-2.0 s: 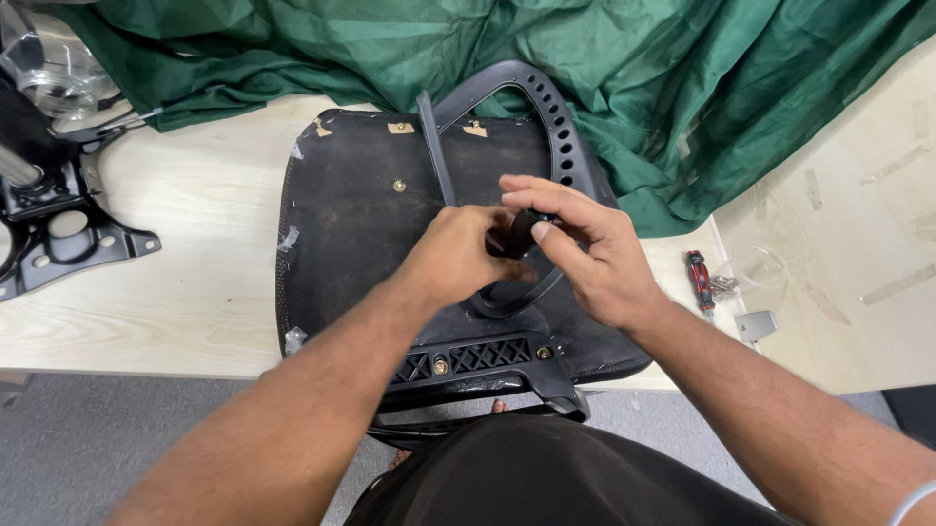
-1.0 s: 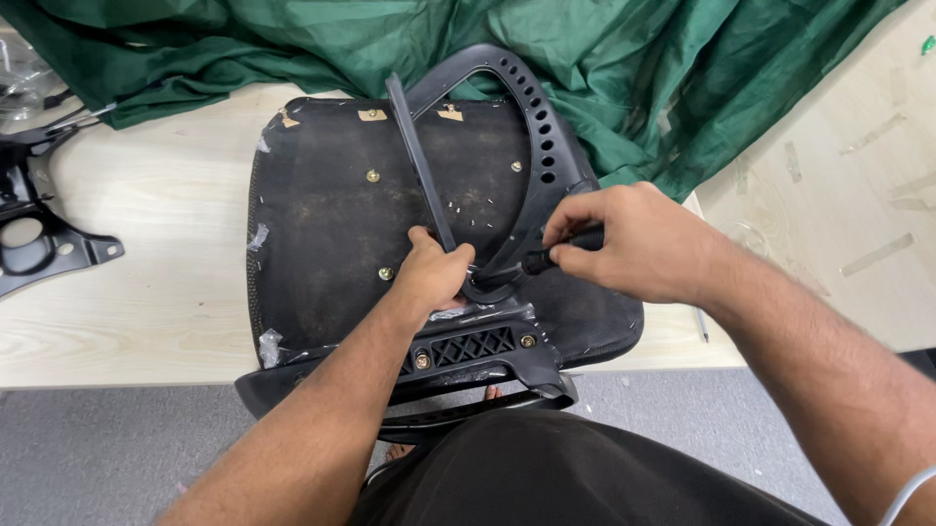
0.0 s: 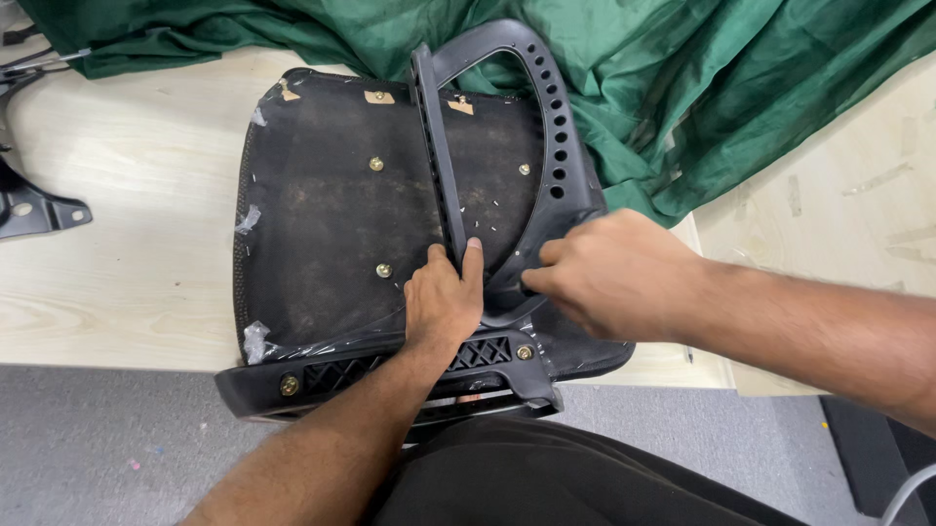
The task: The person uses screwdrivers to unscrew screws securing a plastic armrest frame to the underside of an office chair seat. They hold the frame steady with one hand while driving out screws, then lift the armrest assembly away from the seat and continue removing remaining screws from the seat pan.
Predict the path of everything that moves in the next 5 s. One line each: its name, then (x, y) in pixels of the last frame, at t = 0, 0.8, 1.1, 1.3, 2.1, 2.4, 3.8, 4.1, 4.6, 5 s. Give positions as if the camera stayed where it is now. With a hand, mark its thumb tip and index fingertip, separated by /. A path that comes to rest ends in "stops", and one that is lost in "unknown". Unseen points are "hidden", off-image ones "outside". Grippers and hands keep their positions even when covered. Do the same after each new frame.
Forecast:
black-handled screwdriver: (532, 282) (539, 306) (570, 314) (569, 313) (567, 325) (564, 317) (559, 358) (556, 361) (554, 356) (542, 351)
right hand: (575, 314)/(541, 286) (589, 333)/(546, 300) (590, 318)/(564, 304) (597, 294)/(564, 303) (601, 314)/(560, 323) (591, 303)/(559, 318) (595, 358)/(554, 349) (596, 366)/(555, 353) (582, 360)/(553, 364) (559, 346)/(539, 339)

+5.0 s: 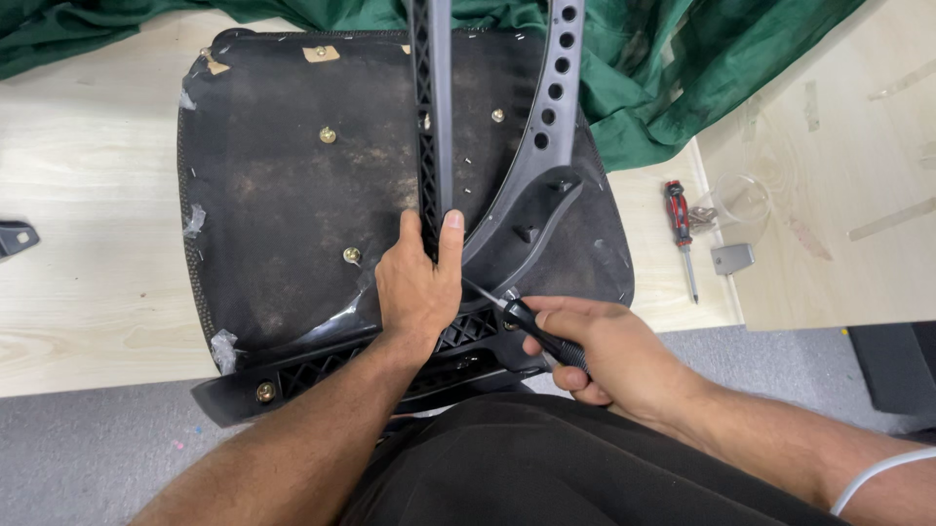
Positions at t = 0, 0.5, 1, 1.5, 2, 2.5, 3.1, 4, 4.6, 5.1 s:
black-handled screwdriver: (532, 323) (508, 300) (524, 309) (548, 308) (524, 298) (540, 310) (552, 315) (546, 309) (545, 291) (558, 283)
right hand: (548, 319)/(531, 309) (535, 351)/(508, 305) (540, 319)/(520, 301) (561, 314)/(526, 279) (558, 341)/(525, 294) (550, 313)/(531, 303) (573, 310)/(537, 300) (554, 302)/(532, 303) (563, 307)/(552, 271) (563, 301)/(569, 272)

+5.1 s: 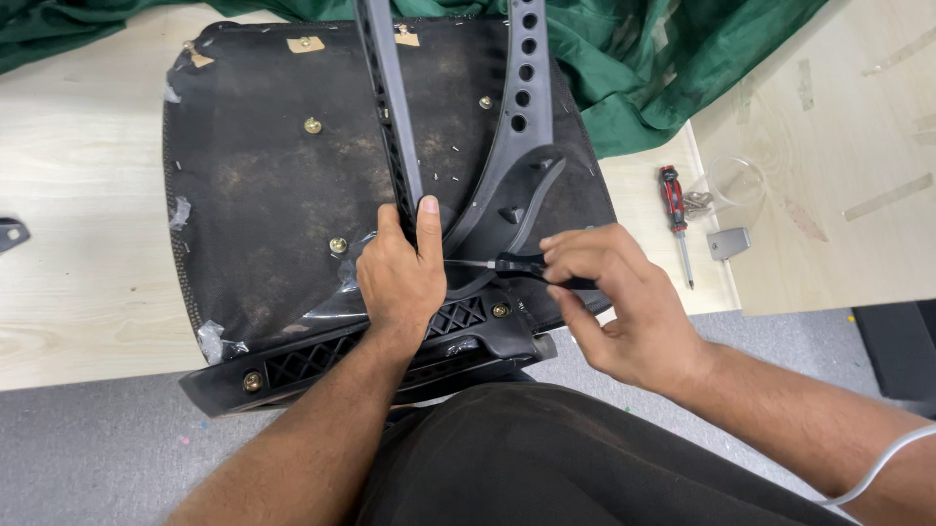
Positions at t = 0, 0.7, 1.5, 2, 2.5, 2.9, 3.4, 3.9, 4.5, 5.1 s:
black-handled screwdriver: (524, 266) (689, 240) (618, 205) stops
red and black screwdriver: (674, 209) (674, 209) (689, 225) (755, 287) (610, 345) (516, 300) (502, 299) (504, 307) (484, 284) (490, 261)
left hand: (431, 205)/(415, 232) (420, 201)/(414, 231) (419, 199)/(416, 239) (416, 194)/(410, 225) (427, 203)/(407, 219) stops
right hand: (543, 287)/(545, 256) (694, 257)/(688, 256) (693, 258)/(697, 253) (823, 216)/(799, 225) (626, 355)/(587, 287) (543, 309)/(538, 279) (537, 292)/(530, 287) (537, 317)/(528, 292) (528, 292)/(535, 251) (541, 250)/(550, 170)

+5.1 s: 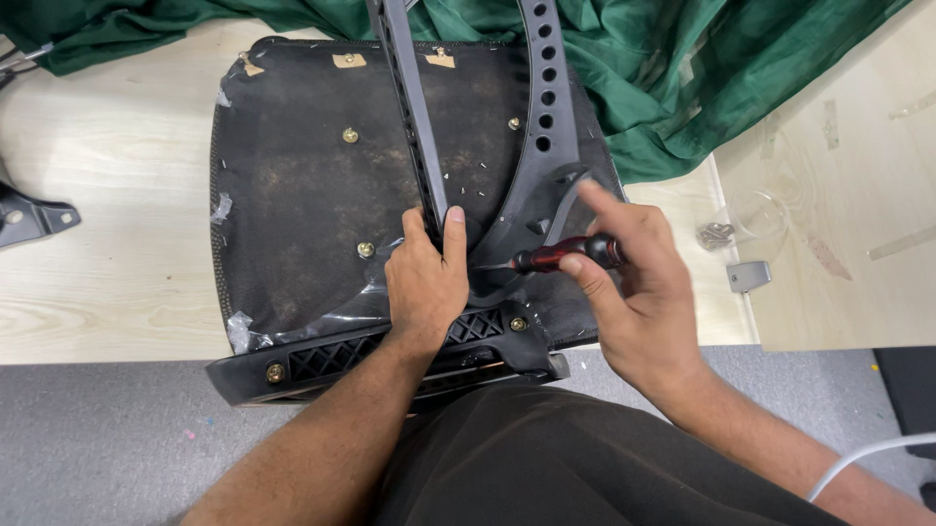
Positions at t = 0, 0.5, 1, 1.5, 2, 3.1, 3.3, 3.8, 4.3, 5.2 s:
right hand: (569, 264)/(584, 189) (575, 271)/(579, 202) (558, 268)/(558, 207) (565, 267)/(573, 207) (577, 274)/(572, 216) (564, 286)/(583, 238) (561, 282)/(574, 213) (553, 279)/(563, 218) (560, 286)/(573, 226) (566, 274)/(557, 233)

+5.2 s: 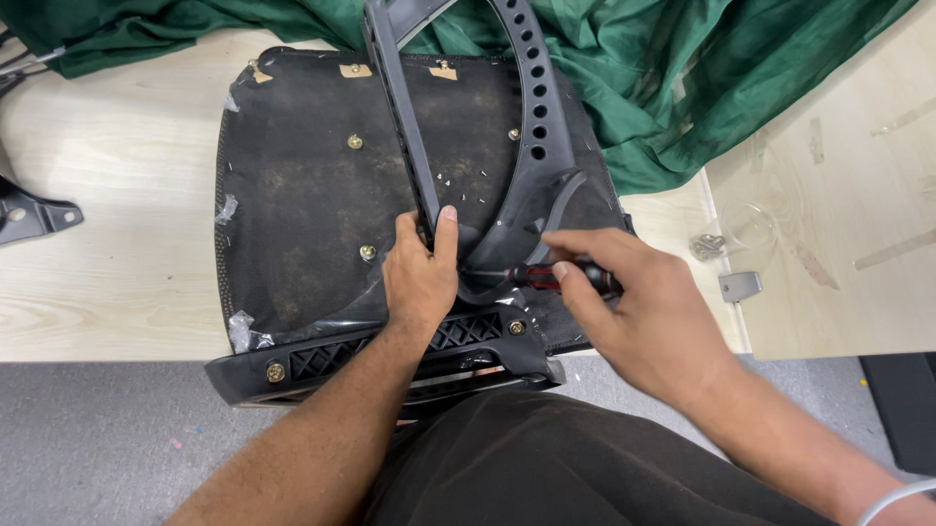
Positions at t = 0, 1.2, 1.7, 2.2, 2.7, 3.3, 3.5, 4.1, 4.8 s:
red and black screwdriver: (538, 276) (542, 294) (510, 296) (543, 302) (538, 298) (516, 295) (540, 297) (543, 294) (541, 281)
right hand: (562, 274)/(554, 235) (559, 281)/(529, 287) (515, 310)/(480, 274) (548, 291)/(528, 283) (554, 320)/(536, 281) (555, 337)/(515, 292) (558, 320)/(524, 284) (557, 319)/(516, 275) (559, 301)/(532, 274)

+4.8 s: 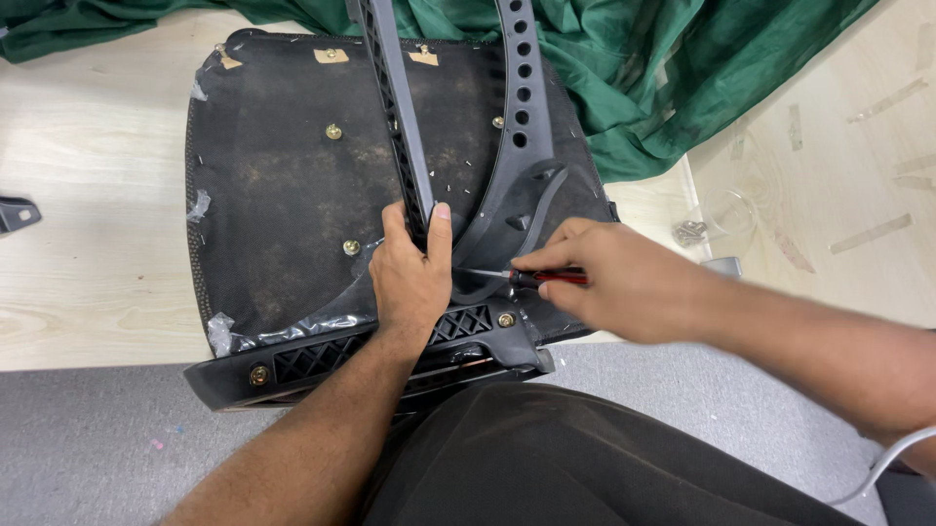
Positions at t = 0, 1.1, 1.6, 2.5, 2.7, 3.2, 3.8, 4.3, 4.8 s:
red and black screwdriver: (535, 278) (569, 267) (550, 266) (522, 259) (524, 252) (520, 237) (523, 230) (531, 245) (554, 272)
left hand: (444, 211)/(419, 210) (434, 205)/(420, 222) (431, 205)/(416, 224) (431, 206)/(417, 223) (431, 205)/(415, 223) (430, 208)/(416, 227) (426, 205)/(411, 224) (426, 204)/(412, 221) (417, 154)/(402, 179)
right hand: (555, 298)/(526, 269) (599, 264)/(626, 240) (563, 263)/(596, 231) (532, 274)/(555, 213) (538, 256)/(562, 201) (535, 232)/(550, 181) (547, 232)/(560, 176) (539, 244)/(552, 193) (557, 271)/(562, 264)

